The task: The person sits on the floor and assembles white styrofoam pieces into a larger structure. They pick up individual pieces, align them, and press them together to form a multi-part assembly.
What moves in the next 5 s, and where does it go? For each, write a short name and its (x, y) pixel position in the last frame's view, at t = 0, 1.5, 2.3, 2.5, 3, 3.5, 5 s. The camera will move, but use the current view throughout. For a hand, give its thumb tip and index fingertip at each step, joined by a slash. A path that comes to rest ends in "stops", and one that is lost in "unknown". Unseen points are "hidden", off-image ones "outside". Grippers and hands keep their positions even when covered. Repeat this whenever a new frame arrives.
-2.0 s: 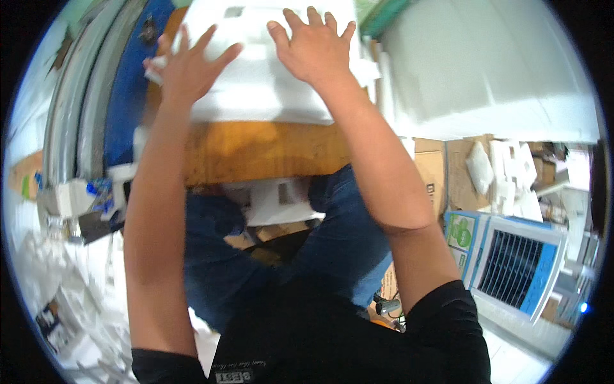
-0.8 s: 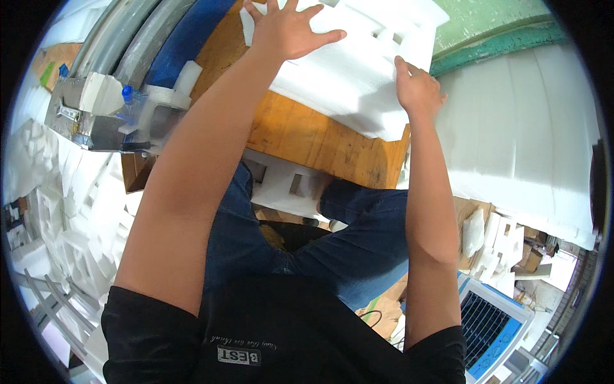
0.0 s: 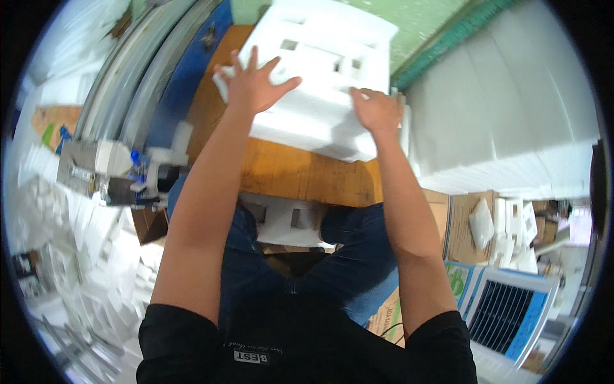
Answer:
white foam frame with raised side rails: (321, 60) (343, 37) (389, 76) (407, 36) (341, 75) (327, 77) (316, 79)
left hand: (298, 84)/(274, 58) (246, 81)/(257, 86) (327, 152)/(330, 107) (289, 60)/(288, 65) (248, 167)/(236, 156) (253, 168)/(237, 153) (196, 288)/(177, 284)
right hand: (354, 92)/(365, 94) (397, 68)/(398, 65) (443, 135)/(440, 106) (416, 104)/(404, 94) (290, 104)/(300, 122) (277, 108)/(271, 119) (437, 182)/(430, 178)

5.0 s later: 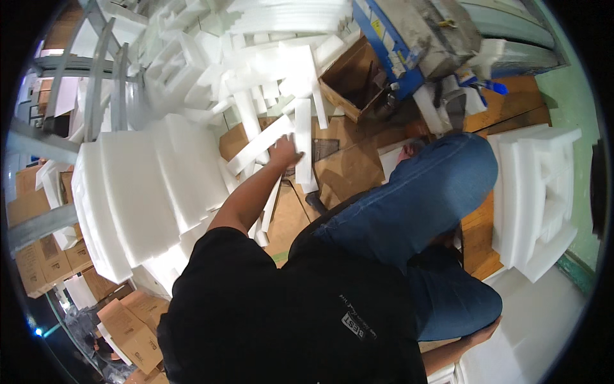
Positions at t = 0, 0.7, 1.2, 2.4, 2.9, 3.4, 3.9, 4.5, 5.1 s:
white foam frame with raised side rails: (547, 197) (547, 197) (547, 197) (547, 197) (547, 197) (547, 197) (553, 204) (527, 171) (526, 191)
white foam strip: (261, 145) (277, 123) (302, 151) (562, 292) (578, 229) (579, 220) stops
long white foam strip: (303, 141) (303, 141) (319, 152) (560, 255) (544, 302) (549, 267) (573, 225) (541, 225) hidden
left hand: (303, 156)/(290, 133) (267, 146)/(253, 139) (319, 156)/(306, 153) (556, 255)/(568, 220) (578, 192)/(568, 182) (533, 217)/(541, 194) (516, 226)/(531, 217) (547, 124)/(547, 94) (548, 129)/(545, 102)
right hand: (501, 320)/(497, 312) (499, 345)/(496, 337) (496, 343)/(493, 333) (514, 284)/(541, 231) (533, 312)/(536, 289) (535, 281)/(536, 266) (564, 234)/(560, 241) (564, 221)/(565, 226) (564, 221)/(564, 227)

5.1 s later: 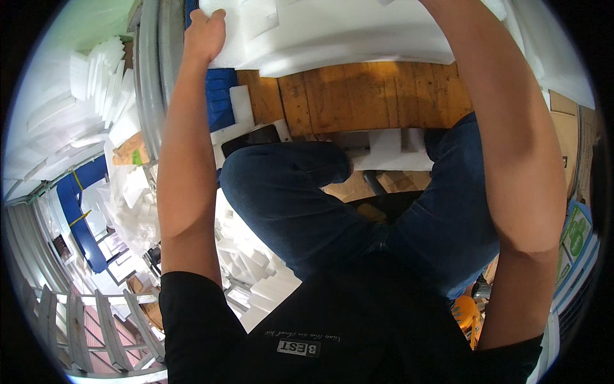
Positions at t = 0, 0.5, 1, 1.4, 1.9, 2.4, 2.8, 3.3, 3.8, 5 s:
white foam frame with raised side rails: (331, 14) (325, 22) (339, 3) outside (364, 16) (365, 18) (358, 18) (354, 17) (363, 23) (398, 23)
left hand: (223, 9)/(203, 15) (220, 8)/(205, 14) (221, 13)/(201, 19) (232, 2)/(214, 8) outside/(207, 7) outside/(213, 4) outside/(210, 7) stops

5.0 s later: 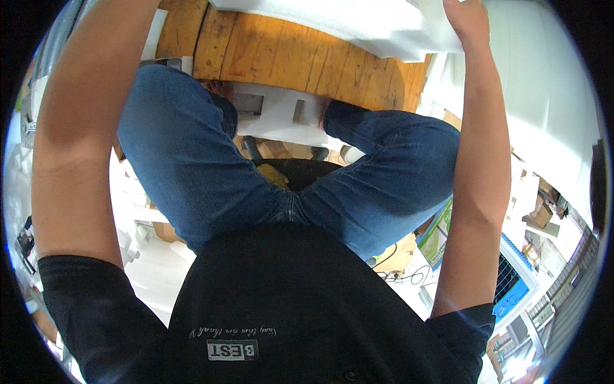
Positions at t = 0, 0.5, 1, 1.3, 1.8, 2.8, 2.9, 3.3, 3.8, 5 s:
white foam frame with raised side rails: (355, 10) (353, 8) (352, 7) outside outside outside outside outside outside outside

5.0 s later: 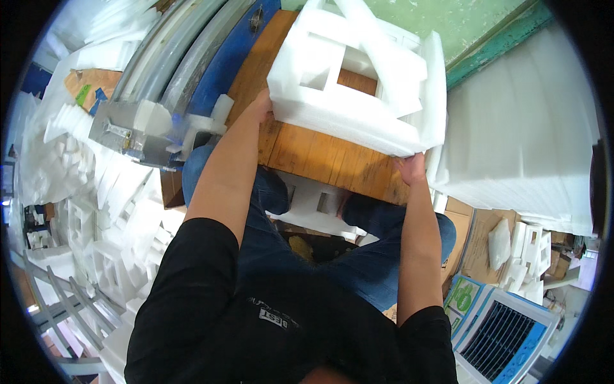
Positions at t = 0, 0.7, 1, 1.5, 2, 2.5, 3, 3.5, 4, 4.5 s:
white foam frame with raised side rails: (357, 82) (350, 124) (347, 132) (344, 137) (344, 140) (342, 146) (347, 152) (339, 148) (338, 151) (342, 161)
white foam frame with cutouts: (341, 132) (334, 181) (337, 188) (338, 186) (337, 186) (334, 185) (330, 185) (330, 185) (330, 185) hidden
left hand: (284, 85)/(288, 91) (258, 144)/(262, 142) (273, 171)/(267, 160) (279, 164)/(266, 152) (283, 166)/(266, 156) (274, 159)/(261, 149) (257, 154)/(241, 124) (252, 121)/(247, 110) (244, 123)/(240, 117) (239, 120)/(241, 117)
right hand: (421, 142)/(409, 140) (418, 177)/(413, 175) (424, 189)/(417, 187) (431, 187)/(424, 182) (428, 181)/(422, 176) (423, 188)/(416, 184) (449, 208)/(445, 190) (445, 187)/(440, 183) stops

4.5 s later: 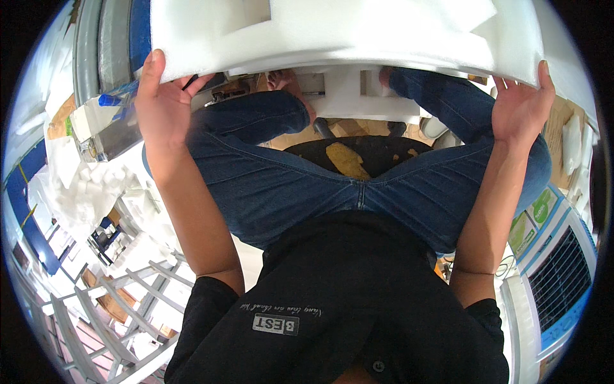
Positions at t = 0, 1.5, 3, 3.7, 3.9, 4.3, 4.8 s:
white foam frame with raised side rails: (350, 19) (348, 13) outside stops
long white foam strip: (465, 12) (465, 12) hidden hidden hidden (83, 9) (77, 38)
left hand: (155, 53)/(173, 41) (159, 43)/(186, 29) outside (121, 15)/outside (114, 14)/outside outside outside
right hand: (542, 61)/(528, 49) (536, 58)/(517, 46) outside unknown

